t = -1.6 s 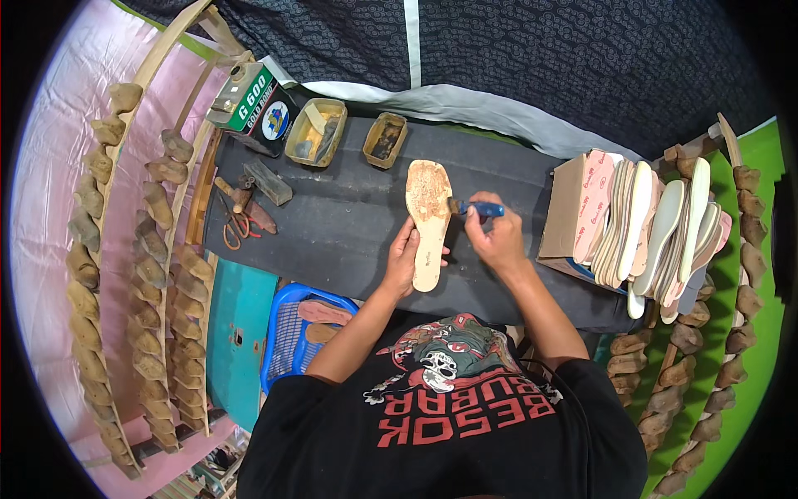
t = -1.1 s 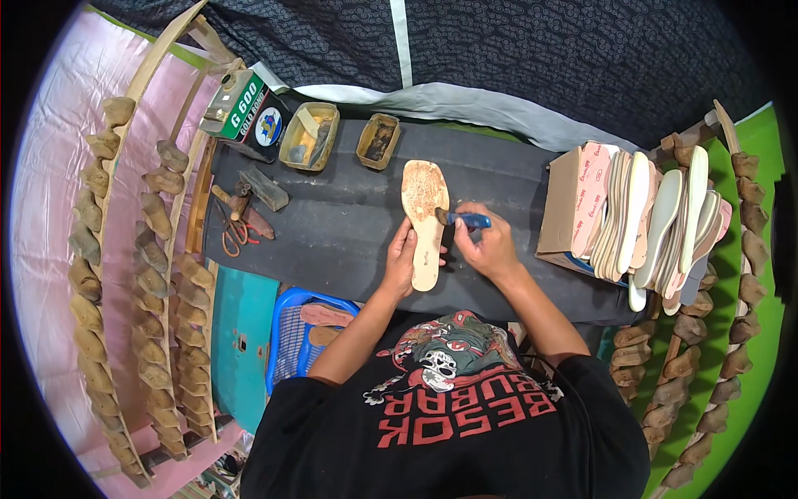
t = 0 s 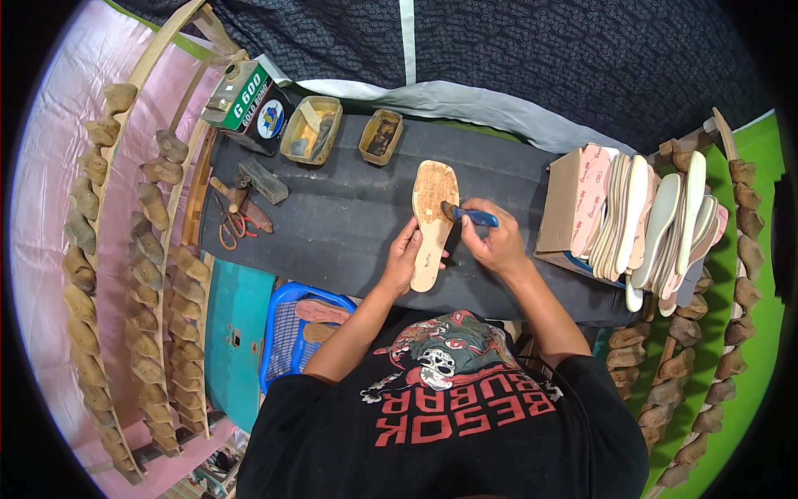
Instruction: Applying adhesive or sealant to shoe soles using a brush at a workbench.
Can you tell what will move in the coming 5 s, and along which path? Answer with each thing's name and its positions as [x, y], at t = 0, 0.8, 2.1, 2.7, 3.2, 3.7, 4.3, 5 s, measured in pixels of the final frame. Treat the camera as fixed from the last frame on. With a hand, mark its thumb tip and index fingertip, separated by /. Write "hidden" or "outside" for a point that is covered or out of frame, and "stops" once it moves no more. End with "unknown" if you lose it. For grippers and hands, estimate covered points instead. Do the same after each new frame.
tan insole: [434, 221] [432, 221] [425, 216] [421, 210] [425, 212] [417, 210] [357, 206] [344, 202]
blue-handled brush: [469, 215] [456, 216] [445, 231] [457, 220] [469, 210] [467, 209] [410, 141] [405, 136]
left hand: [420, 232]/[426, 212] [420, 230]/[426, 211] [410, 226]/[415, 205] [406, 221]/[408, 201] [411, 225]/[417, 205] [403, 223]/[408, 203] [348, 221]/[351, 202] [334, 217]/[337, 199]
right hand: [467, 221]/[469, 209] [451, 225]/[454, 212] [443, 241]/[444, 225] [453, 224]/[457, 213] [464, 214]/[469, 204] [461, 211]/[465, 201] [405, 143]/[410, 137] [399, 138]/[404, 134]

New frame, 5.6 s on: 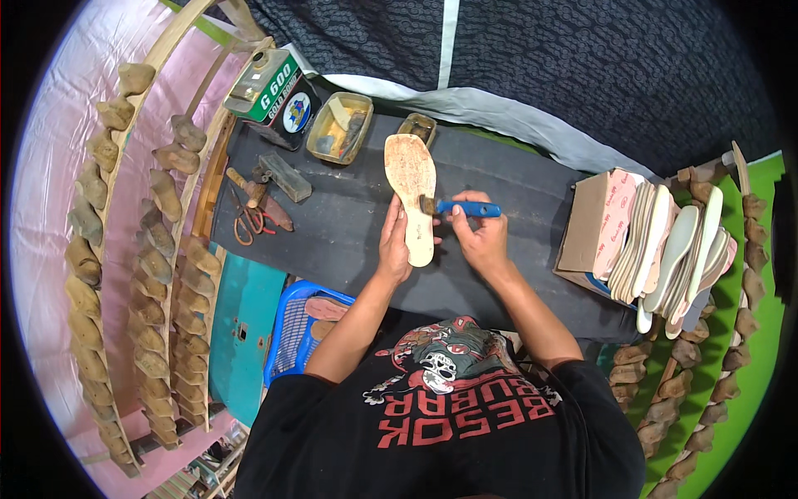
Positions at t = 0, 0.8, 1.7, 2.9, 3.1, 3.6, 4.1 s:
tan insole: [414, 195] [446, 197] [456, 197] [458, 203] [461, 206] [454, 202] [450, 199]
blue-handled brush: [461, 207] [482, 234] [504, 216] [483, 235] [489, 224] [484, 226] [474, 234]
left hand: [404, 211]/[405, 188] [431, 219]/[434, 196] [440, 222]/[444, 199] [436, 231]/[442, 204] [442, 237]/[449, 209] [436, 233]/[441, 205] [432, 227]/[435, 200]
right hand: [454, 211]/[457, 201] [478, 241]/[482, 227] [499, 219]/[505, 208] [480, 240]/[482, 229] [487, 227]/[489, 216] [481, 228]/[484, 216] [473, 238]/[476, 226]

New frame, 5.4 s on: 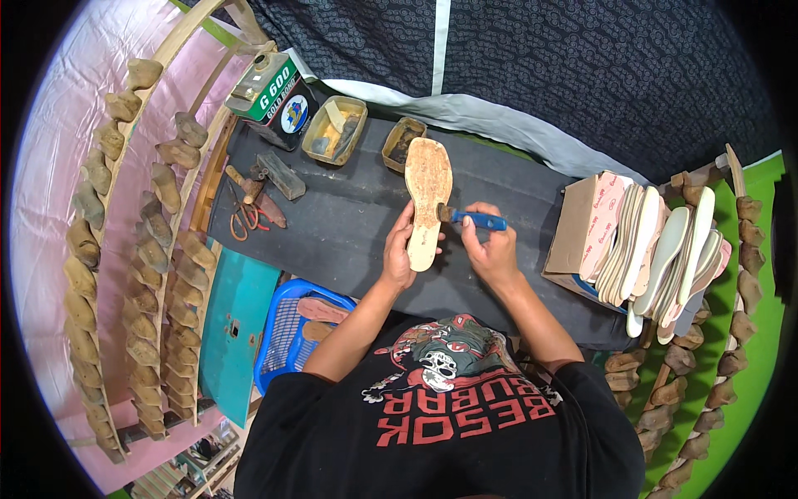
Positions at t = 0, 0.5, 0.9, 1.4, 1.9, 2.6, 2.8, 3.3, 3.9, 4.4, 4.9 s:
tan insole: [428, 200] [428, 204] [387, 199] [371, 199] [365, 183] [405, 169] [404, 167] [407, 172] [416, 169] [412, 171] [406, 171]
blue-handled brush: [471, 218] [463, 224] [472, 176] [425, 148] [420, 147] [458, 188] [452, 209] [451, 233] [461, 220] [459, 223] [449, 230]
left hand: [410, 227]/[416, 200] [411, 232]/[417, 205] [382, 223]/[382, 199] [362, 223]/[364, 201] [355, 203]/[358, 187] [401, 193]/[395, 170] [404, 194]/[397, 168] [409, 205]/[402, 176] [415, 203]/[408, 172] [409, 203]/[402, 172] [404, 201]/[398, 171]
right hand: [467, 220]/[470, 211] [459, 224]/[461, 216] [469, 178]/[472, 170] [420, 149]/[425, 146] [418, 146]/[422, 145] [454, 188]/[454, 184] [447, 212]/[450, 204] [446, 239]/[448, 226] [455, 227]/[458, 213] [455, 226]/[457, 213] [444, 235]/[446, 222]

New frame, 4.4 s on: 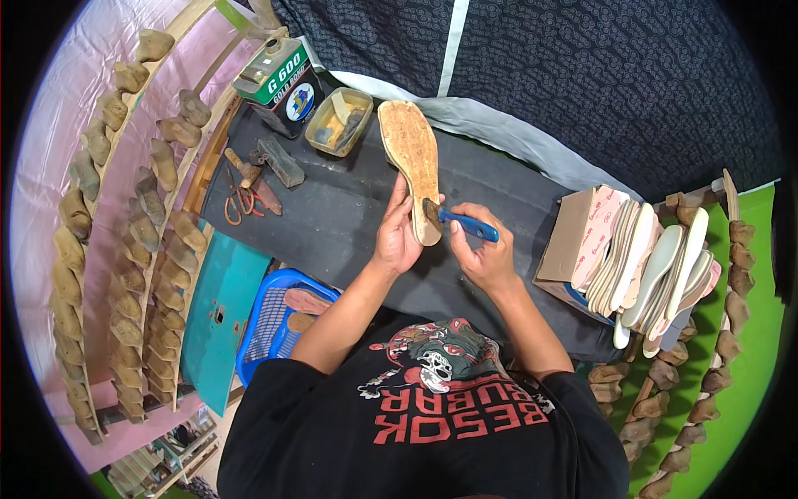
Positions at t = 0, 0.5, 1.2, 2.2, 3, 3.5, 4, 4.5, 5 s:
tan insole: [415, 168] [409, 168] [422, 168] [415, 165] [415, 162] [421, 167] [432, 173] [430, 173] [424, 170]
blue-handled brush: [460, 222] [450, 228] [454, 217] [447, 236] [471, 217] [461, 232] [454, 230] [475, 219] [460, 238]
left hand: [410, 199]/[406, 168] [405, 197]/[401, 167] [413, 197]/[413, 167] [406, 191]/[406, 163] [408, 191]/[406, 162] [405, 194]/[410, 166] [416, 200]/[422, 172] [411, 194]/[417, 167] [408, 193]/[412, 166]
right hand: [455, 225]/[459, 212] [444, 233]/[448, 221] [446, 222]/[451, 208] [441, 242]/[444, 228] [461, 221]/[469, 209] [454, 233]/[460, 222] [448, 229]/[452, 218] [466, 221]/[473, 212] [454, 242]/[458, 229]

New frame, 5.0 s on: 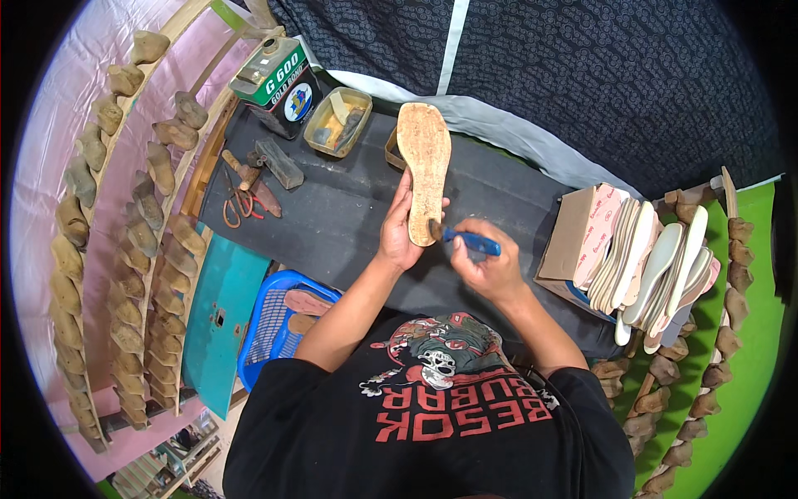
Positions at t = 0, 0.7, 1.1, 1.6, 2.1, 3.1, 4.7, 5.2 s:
tan insole: [425, 170] [423, 169] [431, 177] [383, 224] [337, 233] [290, 338] [295, 329] [295, 329]
blue-handled brush: [464, 238] [469, 240] [477, 248] [467, 250] [411, 288] [306, 336] [327, 288] [392, 283]
left hand: [410, 193]/[414, 166] [410, 193]/[411, 164] [416, 200]/[419, 171] [373, 249]/[369, 221] [344, 255]/[334, 221] [310, 345]/[300, 337] [312, 292]/[314, 279] [352, 275]/[357, 262]
right hand: [458, 243]/[462, 230] [463, 242]/[469, 228] [468, 246]/[475, 233] [457, 244]/[446, 238] [402, 272]/[398, 269] [317, 342]/[309, 337] [326, 288]/[314, 273] [384, 262]/[379, 257]

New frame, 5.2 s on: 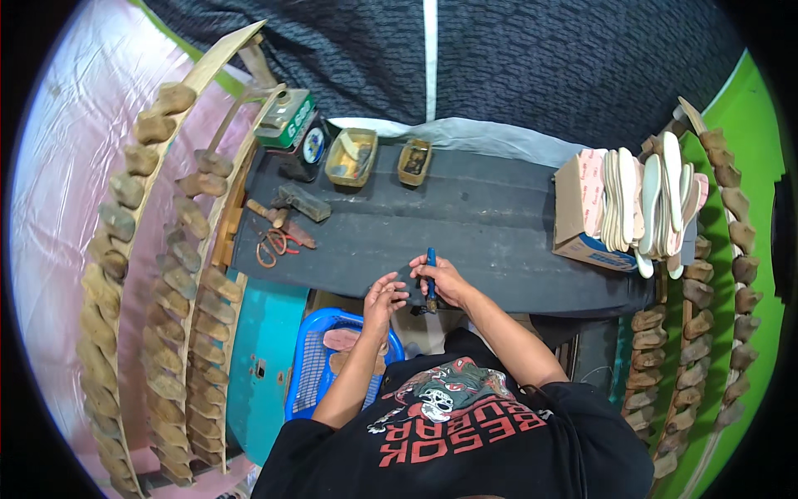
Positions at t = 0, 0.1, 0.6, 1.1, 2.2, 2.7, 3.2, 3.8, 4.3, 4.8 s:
blue-handled brush: [431, 278] [447, 273] [445, 245] [441, 179] [430, 166] stops
stack of cream insoles: [620, 200] [620, 200] [620, 200] [620, 200] [620, 200] [620, 200] [620, 200] [621, 191] [629, 184] [559, 156]
left hand: [392, 285]/[394, 274] [408, 276]/[410, 267] [414, 251]/[413, 241] [420, 211]/[423, 205] [436, 197]/[439, 189] [561, 207]/[561, 193] [609, 230]/[610, 214] [603, 217]/[588, 200] [617, 209]/[612, 191] [548, 184]/[543, 167]
right hand: [419, 267]/[414, 265] [434, 262]/[430, 263] [443, 219]/[432, 232] [456, 175]/[445, 178] [435, 171]/[443, 168] [581, 207]/[589, 198] [615, 237]/[627, 226] [599, 233]/[629, 216] [604, 228]/[637, 211] [544, 207]/[570, 184]

